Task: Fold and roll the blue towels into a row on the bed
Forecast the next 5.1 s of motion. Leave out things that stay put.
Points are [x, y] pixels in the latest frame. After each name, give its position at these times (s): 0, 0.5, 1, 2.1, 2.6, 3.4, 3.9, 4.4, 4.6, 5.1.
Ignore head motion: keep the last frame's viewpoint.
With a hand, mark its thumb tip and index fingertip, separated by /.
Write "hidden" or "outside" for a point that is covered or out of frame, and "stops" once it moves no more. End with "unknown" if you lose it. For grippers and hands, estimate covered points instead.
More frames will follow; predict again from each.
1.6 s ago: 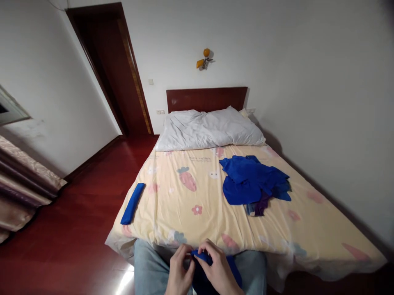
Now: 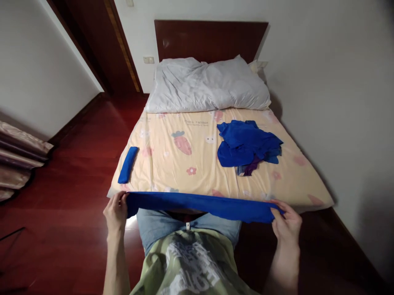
blue towel with white tag: [198, 205] [214, 204] [198, 195] [187, 182] [185, 174] stops
left hand: [125, 195]/[127, 193] [131, 198]/[133, 197] [114, 188]/[116, 186] [127, 160]/[127, 160] [145, 151]/[146, 151] [160, 165]/[158, 159] [161, 165]/[158, 159] [179, 164]/[179, 158] [173, 160]/[173, 154] [158, 155]/[153, 150]
right hand: [270, 205]/[271, 202] [290, 197]/[288, 200] unknown

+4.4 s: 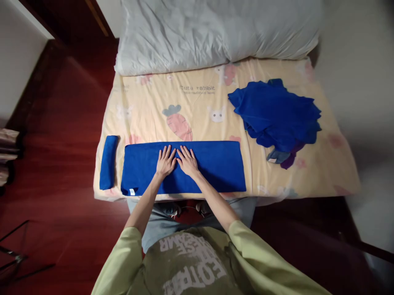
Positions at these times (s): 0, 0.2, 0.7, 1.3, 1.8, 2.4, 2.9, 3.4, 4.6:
left hand: [175, 159]/[175, 149] [167, 154]/[165, 145] [145, 148]/[138, 140] [175, 166]/[170, 155] [182, 176]/[179, 165] [148, 185]/[138, 176] [138, 190]/[128, 182] [191, 203]/[191, 199] [153, 203]/[153, 200]
right hand: [178, 159]/[177, 150] [190, 153]/[191, 144] [230, 148]/[238, 142] [199, 159]/[204, 148] [191, 176]/[192, 165] [223, 178]/[229, 169] [235, 180]/[241, 172] [189, 145]/[186, 143] [190, 127]/[194, 125]

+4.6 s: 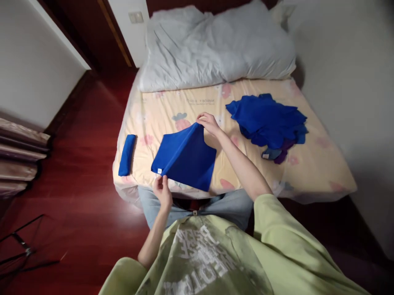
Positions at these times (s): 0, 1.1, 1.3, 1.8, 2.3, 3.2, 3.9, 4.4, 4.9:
blue towel with white tag: [187, 157] [179, 130] [181, 132] [189, 142] [196, 132] [193, 157] [193, 161] stops
left hand: [165, 175]/[164, 176] [125, 102]/[117, 96] [122, 97]/[120, 98] [136, 118]/[131, 114] [164, 99]/[158, 97] [173, 179]/[171, 177] [171, 187]/[172, 187] [174, 186]/[173, 187] [175, 185]/[172, 185]
right hand: [194, 120]/[197, 120] [230, 97]/[226, 94] [231, 99]/[230, 92] [242, 113]/[245, 109] [237, 95]/[243, 95] [217, 177]/[219, 176] [220, 177]/[221, 179] [217, 178]/[220, 182] [219, 180]/[222, 179]

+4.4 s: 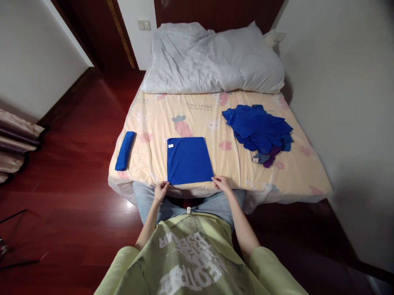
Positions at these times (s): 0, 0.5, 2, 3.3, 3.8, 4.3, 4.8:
blue towel with white tag: [188, 161] [189, 161] [188, 167] [188, 152] [188, 150] [188, 150] [187, 154]
left hand: [170, 182]/[169, 184] [171, 181]/[168, 182] [170, 144]/[170, 144] [173, 129]/[172, 125] [185, 156]/[184, 148] [170, 172]/[173, 167] [166, 174]/[171, 172]
right hand: [211, 177]/[213, 181] [212, 178]/[216, 179] [207, 143]/[205, 144] unknown

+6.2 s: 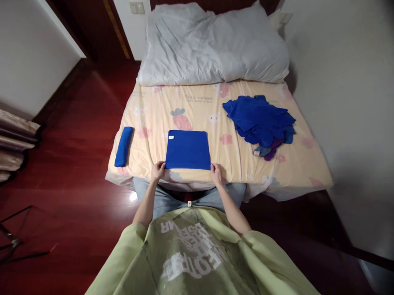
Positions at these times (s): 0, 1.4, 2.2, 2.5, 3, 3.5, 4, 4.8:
left hand: [165, 163]/[166, 163] [166, 169]/[170, 165] [163, 175]/[168, 171] [164, 172]/[166, 170] [165, 164]/[166, 165] [165, 165]/[164, 165] [166, 165]/[165, 165] [167, 170]/[170, 164]
right hand: [212, 164]/[210, 166] [209, 170]/[205, 165] [210, 177]/[205, 172] [209, 173]/[207, 171] [209, 167]/[208, 170] [208, 166]/[209, 170] [208, 166]/[209, 171] [209, 170]/[205, 164]

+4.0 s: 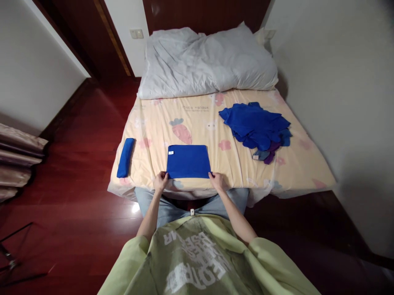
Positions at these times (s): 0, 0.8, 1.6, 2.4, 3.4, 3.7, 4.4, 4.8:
blue towel with white tag: [188, 161] [188, 161] [188, 164] [189, 165] [189, 170] stops
left hand: [167, 173]/[166, 173] [168, 178]/[171, 172] [167, 175]/[167, 174] [167, 174]/[167, 172] [166, 184]/[170, 178] [168, 178]/[168, 174] [166, 173]/[166, 173] [167, 172]/[166, 170]
right hand: [209, 173]/[210, 177] [210, 177]/[206, 171] [210, 175]/[210, 178] [210, 174]/[210, 171] [213, 182]/[207, 178] [211, 177]/[210, 174] [210, 172]/[210, 175] [209, 171]/[210, 175]

